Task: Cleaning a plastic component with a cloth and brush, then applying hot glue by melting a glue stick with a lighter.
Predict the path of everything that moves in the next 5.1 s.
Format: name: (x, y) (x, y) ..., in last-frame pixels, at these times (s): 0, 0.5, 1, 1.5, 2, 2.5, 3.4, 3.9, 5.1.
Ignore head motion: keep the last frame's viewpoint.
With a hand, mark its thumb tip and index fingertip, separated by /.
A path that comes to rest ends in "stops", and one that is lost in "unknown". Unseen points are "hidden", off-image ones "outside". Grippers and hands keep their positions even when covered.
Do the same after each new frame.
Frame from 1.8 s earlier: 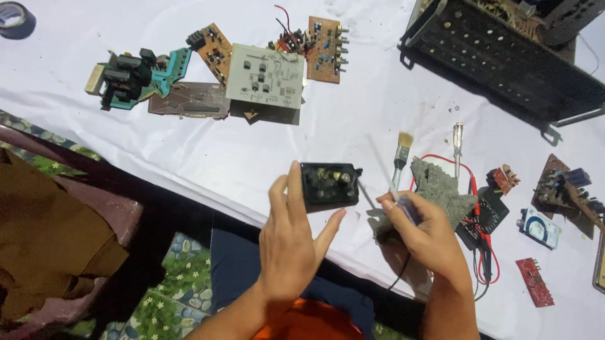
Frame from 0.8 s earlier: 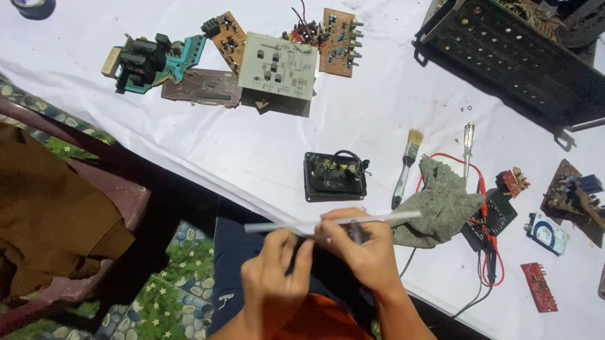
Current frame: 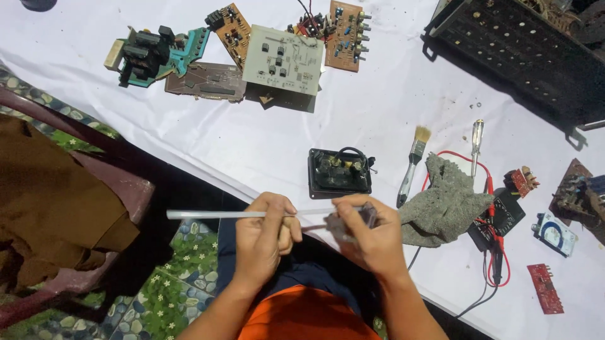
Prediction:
translucent hot glue stick: (260, 214) (249, 191) (270, 188) (257, 190) (258, 185) (254, 182) (255, 183) (249, 179) (246, 171)
clear plastic lighter: (362, 216) (409, 184) (403, 127) (378, 147) (377, 162) (382, 166) (355, 176) (350, 176) (350, 173)
black plastic housing with wires: (339, 173) (339, 173) (339, 173) (339, 173) (339, 173) (339, 173) (328, 171) (327, 171) (326, 163)
left hand: (276, 197)/(292, 214) (241, 168)/(273, 186) (277, 162)/(299, 182) (264, 164)/(292, 184) (260, 159)/(290, 179) (255, 157)/(286, 177) (257, 158)/(285, 176) (248, 156)/(278, 173) (248, 147)/(276, 164)
right hand: (340, 208)/(333, 207) (395, 188)/(380, 169) (406, 111)/(387, 112) (378, 151)/(382, 146) (376, 163)/(366, 146) (388, 169)/(374, 157) (344, 171)/(339, 158) (342, 170)/(342, 161) (343, 171)/(348, 163)

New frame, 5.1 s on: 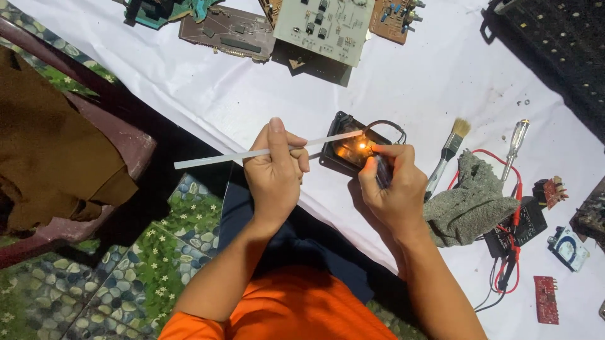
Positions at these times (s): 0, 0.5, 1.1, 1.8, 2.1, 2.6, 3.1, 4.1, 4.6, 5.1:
translucent hot glue stick: (269, 151) (270, 148) (275, 146) (274, 143) (278, 141) (292, 141) (298, 142) (303, 136) (305, 131) (315, 120)
clear plastic lighter: (380, 165) (379, 161) (375, 158) (374, 156) (376, 154) (378, 149) (376, 148) (376, 145) (384, 144) (391, 145)
black plastic housing with wires: (352, 148) (352, 142) (361, 136) stops
left hand: (275, 124)/(304, 146) (272, 121)/(302, 144) (277, 120)/(305, 141) (278, 115)/(308, 138) (281, 113)/(311, 137) (298, 109)/(325, 136) (306, 109)/(330, 136) (308, 104)/(331, 133) (318, 100)/(338, 132) (326, 90)/(345, 123)
right hand: (373, 161)/(380, 153) (374, 155)/(381, 147) (372, 149)/(378, 141) (369, 147)/(378, 140) (371, 147)/(379, 139) (375, 148)/(382, 140) (375, 147)/(378, 139) (375, 144)/(381, 136) (383, 141)/(389, 134) (389, 142)/(396, 135)

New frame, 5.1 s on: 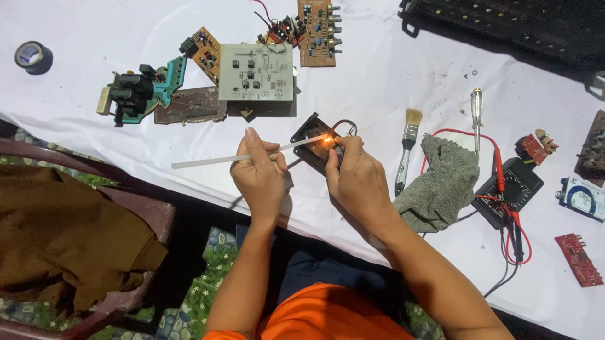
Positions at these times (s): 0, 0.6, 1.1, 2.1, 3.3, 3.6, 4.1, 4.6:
translucent hot glue stick: (252, 156) (251, 157) (238, 169) (247, 163) (259, 157) (265, 147) (281, 140) (288, 138)
clear plastic lighter: (338, 154) (339, 156) (360, 161) (386, 144) stops
left hand: (250, 131)/(281, 150) (252, 132)/(284, 151) (244, 141)/(277, 162) (250, 136)/(281, 160) (263, 132)/(285, 157) (272, 123)/(291, 148) (291, 117)/(300, 145) (293, 115)/(300, 144)
right hand: (335, 152)/(341, 144) (330, 154)/(339, 139) (352, 158)/(361, 137) (383, 138)/(401, 118) stops

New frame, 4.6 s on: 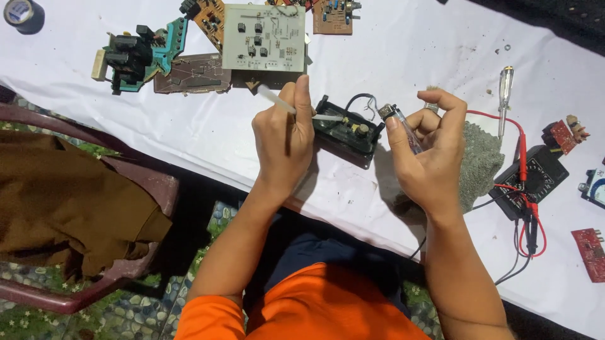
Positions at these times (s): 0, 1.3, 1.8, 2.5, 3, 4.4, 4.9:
translucent hot glue stick: (296, 112) (270, 119) (275, 97) (255, 104) (244, 110) (217, 91) (273, 144)
left hand: (302, 85)/(308, 119) (292, 87)/(303, 119) (290, 73)/(305, 104) (272, 83)/(298, 119) (259, 84)/(291, 120) (207, 50)/(261, 88) (283, 114)/(311, 134)
right hand: (396, 119)/(421, 95) (386, 125)/(410, 100) (387, 124)/(411, 101) (391, 122)/(414, 99) (393, 121)/(418, 97) (392, 123)/(413, 102) (398, 120)/(398, 107)

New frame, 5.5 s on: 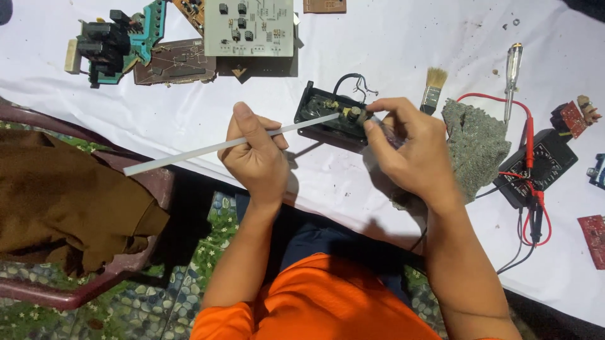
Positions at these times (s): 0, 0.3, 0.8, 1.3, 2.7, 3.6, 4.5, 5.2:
translucent hot glue stick: (236, 143) (253, 130) (234, 131) (192, 141) (214, 139) (209, 168) (190, 197) (181, 211)
clear plastic lighter: (383, 130) (375, 130) (374, 126) (363, 123) (351, 151) (358, 180) (342, 184) (327, 177)
black plastic housing with wires: (334, 118) (334, 118) (334, 118) (325, 113) (315, 126) (299, 139) stops
left hand: (239, 109)/(282, 129) (257, 97)/(296, 118) (237, 97)/(280, 117) (190, 106)/(244, 120) (221, 101)/(267, 122) (216, 134)/(262, 150) (192, 162)/(238, 175) (184, 178)/(229, 187)
right hand: (373, 122)/(370, 110) (363, 125)/(356, 115) (367, 120)/(355, 105) (352, 110)/(342, 100) (342, 145)/(330, 136) (356, 172)/(343, 171) (333, 183)/(322, 174) (328, 174)/(317, 171)

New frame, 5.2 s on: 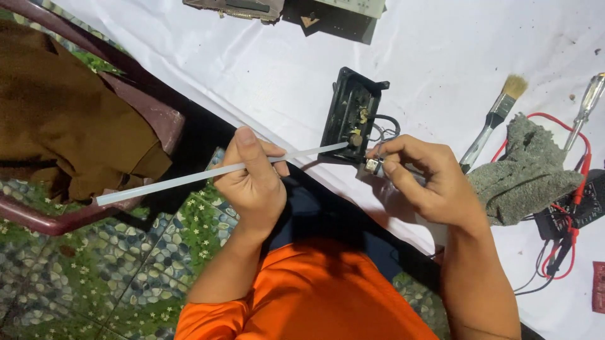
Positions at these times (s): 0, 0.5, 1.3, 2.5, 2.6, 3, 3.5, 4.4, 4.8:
translucent hot glue stick: (229, 169) (232, 170) (229, 162) (234, 153) (234, 153) (232, 153) (236, 154) (255, 162) (271, 169)
clear plastic lighter: (386, 167) (387, 162) (381, 153) (379, 148) (379, 148) (378, 150) (381, 147) (412, 148) (416, 147)
left hand: (242, 132)/(283, 154) (249, 131)/(291, 157) (243, 124)/(288, 148) (247, 119)/(290, 143) (247, 120)/(290, 144) (245, 118)/(288, 142) (249, 119)/(291, 143) (270, 126)/(302, 151) (286, 129)/(307, 152)
right hand: (389, 165)/(375, 159) (392, 156)/(380, 148) (389, 153)/(387, 150) (385, 146)/(381, 145) (385, 146)/(381, 145) (384, 147)/(379, 145) (387, 145)/(378, 139) (422, 142)/(418, 129) (429, 144)/(426, 127)

